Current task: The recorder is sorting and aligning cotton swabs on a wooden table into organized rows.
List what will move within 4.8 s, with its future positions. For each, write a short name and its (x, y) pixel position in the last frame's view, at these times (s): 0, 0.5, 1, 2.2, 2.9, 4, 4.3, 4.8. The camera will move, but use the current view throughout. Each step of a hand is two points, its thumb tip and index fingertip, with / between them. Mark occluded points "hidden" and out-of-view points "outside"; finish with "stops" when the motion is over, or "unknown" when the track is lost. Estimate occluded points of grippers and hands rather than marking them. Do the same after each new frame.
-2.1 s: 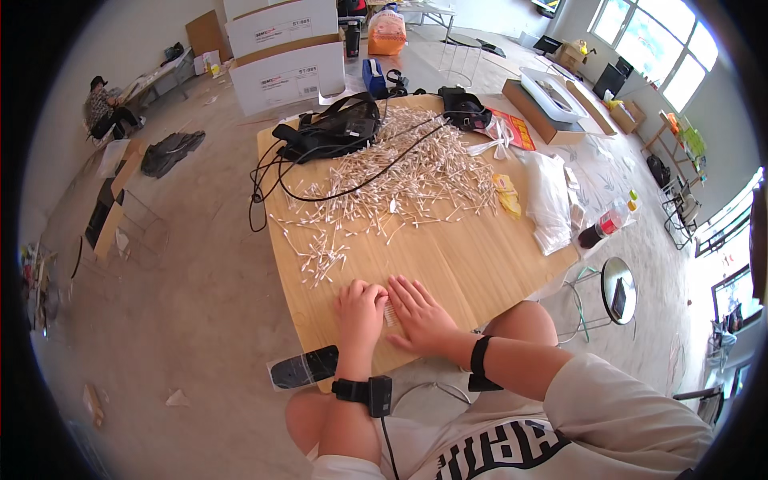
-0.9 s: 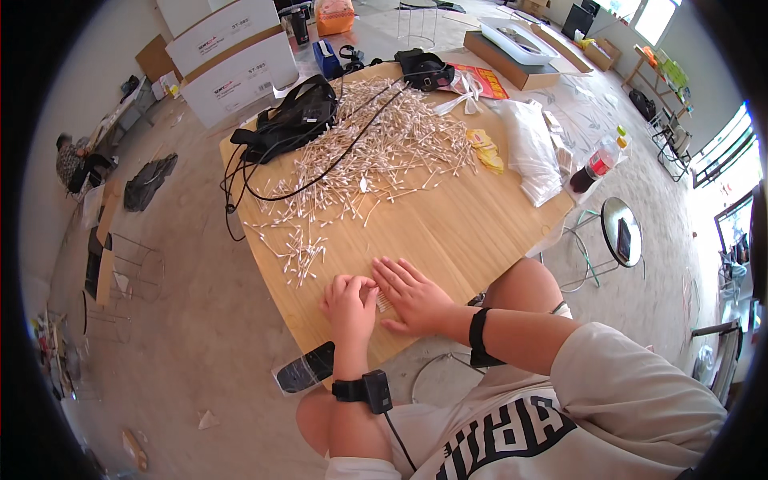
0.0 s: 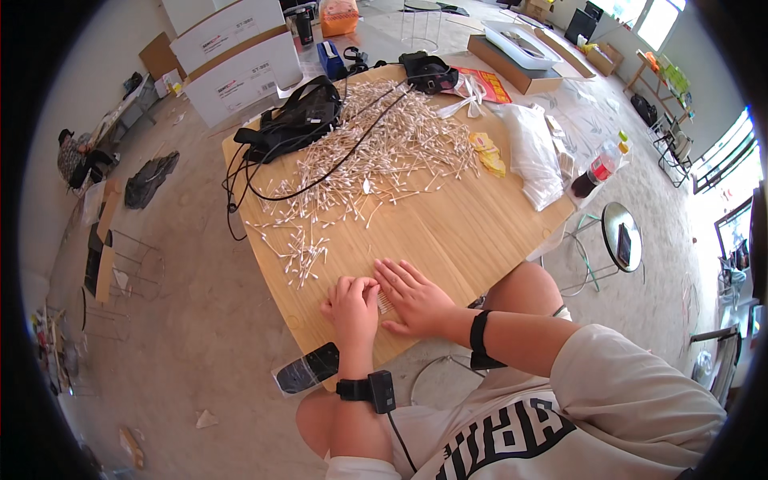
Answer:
left hand: (375, 287)/(372, 286) (378, 288)/(373, 288) (378, 290)/(373, 290) (388, 307)/(373, 290) (348, 330)/(351, 305) (335, 310)/(343, 287) (340, 309)/(350, 286) (338, 317)/(349, 291)

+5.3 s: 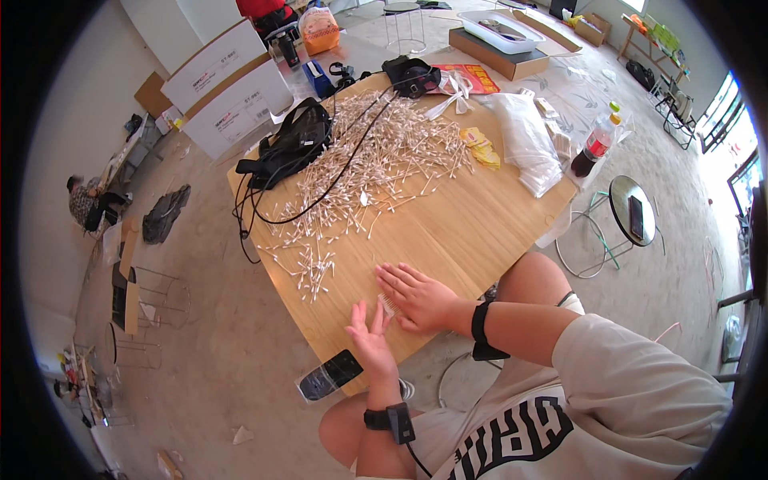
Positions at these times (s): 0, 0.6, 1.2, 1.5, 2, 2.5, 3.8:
left hand: (345, 326)/(358, 299) (346, 332)/(354, 308) (351, 346)/(363, 318) (351, 341)/(360, 316) (339, 338)/(350, 300) (351, 326)/(354, 287) (363, 308)/(363, 298)
right hand: (401, 317)/(380, 277) (398, 318)/(380, 277) (398, 318)/(378, 278) (396, 318)/(378, 278) (399, 316)/(381, 278) (419, 265)/(395, 249) (397, 324)/(386, 282)

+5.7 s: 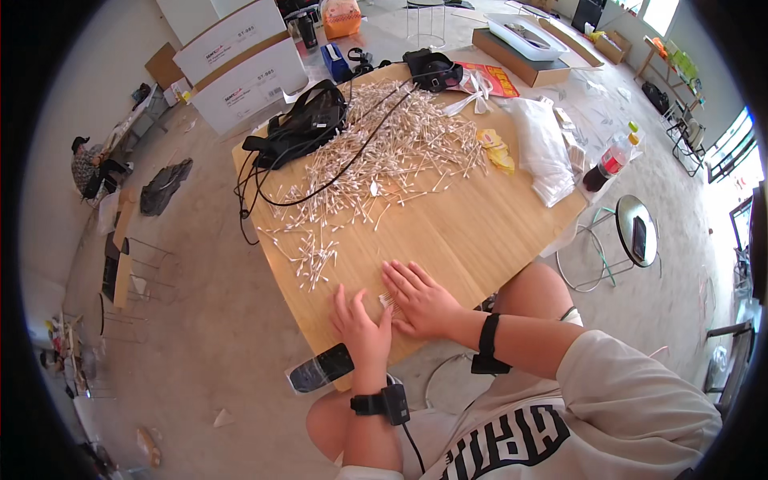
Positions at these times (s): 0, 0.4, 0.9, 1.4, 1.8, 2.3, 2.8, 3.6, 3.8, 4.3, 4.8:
row of aligned cotton swabs: (392, 301) (392, 304) (390, 305) (373, 329) (351, 347) (349, 350) (347, 353) (338, 357) stops
left hand: (385, 307)/(362, 292) (348, 320)/(362, 288) (326, 330)/(343, 292) (261, 402)/(257, 392) (298, 376)/(315, 361) (311, 369)/(294, 374) (333, 361)/(322, 365) unknown
right hand: (394, 321)/(387, 273) (393, 322)/(386, 274) (389, 324)/(384, 275) (369, 355)/(364, 305) (344, 373)/(339, 321) unknown

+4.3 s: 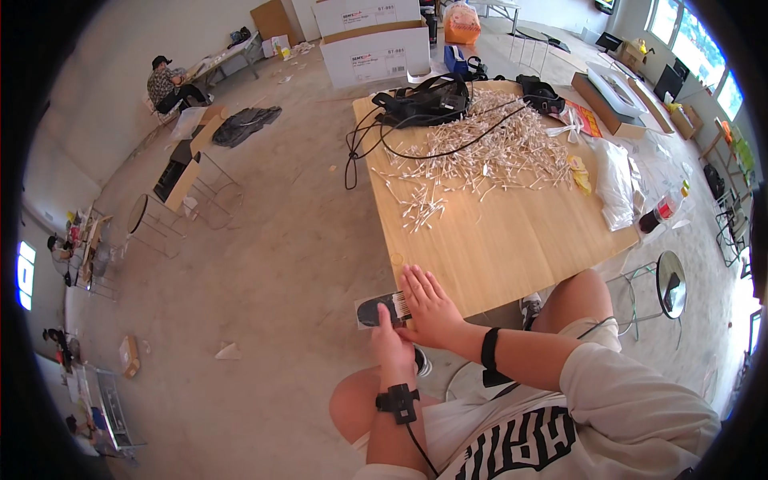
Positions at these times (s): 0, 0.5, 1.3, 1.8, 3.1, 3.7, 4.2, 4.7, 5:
row of aligned cotton swabs: (404, 305) (409, 305) (411, 300) (410, 301) (389, 309) stops
left hand: (376, 309)/(390, 305) (395, 300)/(401, 300) (391, 303)/(395, 299) (391, 302)/(395, 299) (396, 304)/(404, 302) (384, 308)/(401, 298) stops
right hand: (397, 327)/(407, 276) (406, 323)/(410, 275) (432, 280)/(416, 258) (433, 285)/(418, 264) unknown

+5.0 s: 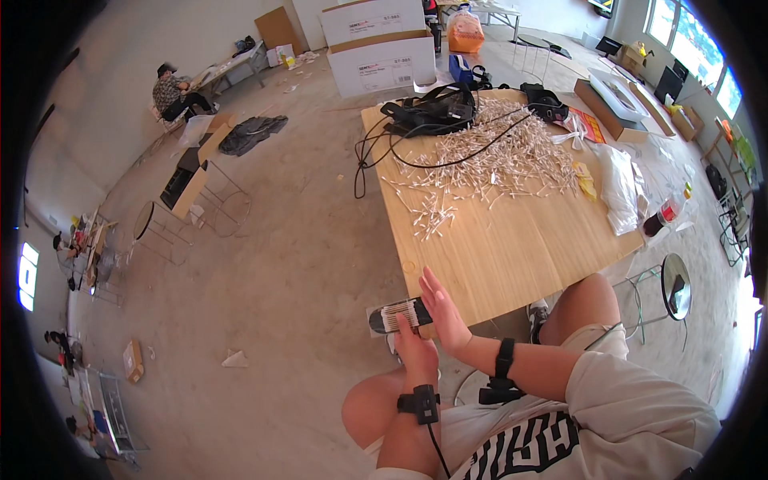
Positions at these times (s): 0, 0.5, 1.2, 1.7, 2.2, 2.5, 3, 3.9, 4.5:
left hand: (396, 317)/(406, 308) (395, 316)/(407, 308) (355, 336)/(371, 321) (343, 338)/(334, 332) (398, 308)/(405, 306) (372, 325)/(390, 320) (371, 316)/(393, 310) (371, 323)/(392, 318) (373, 316)/(391, 313)

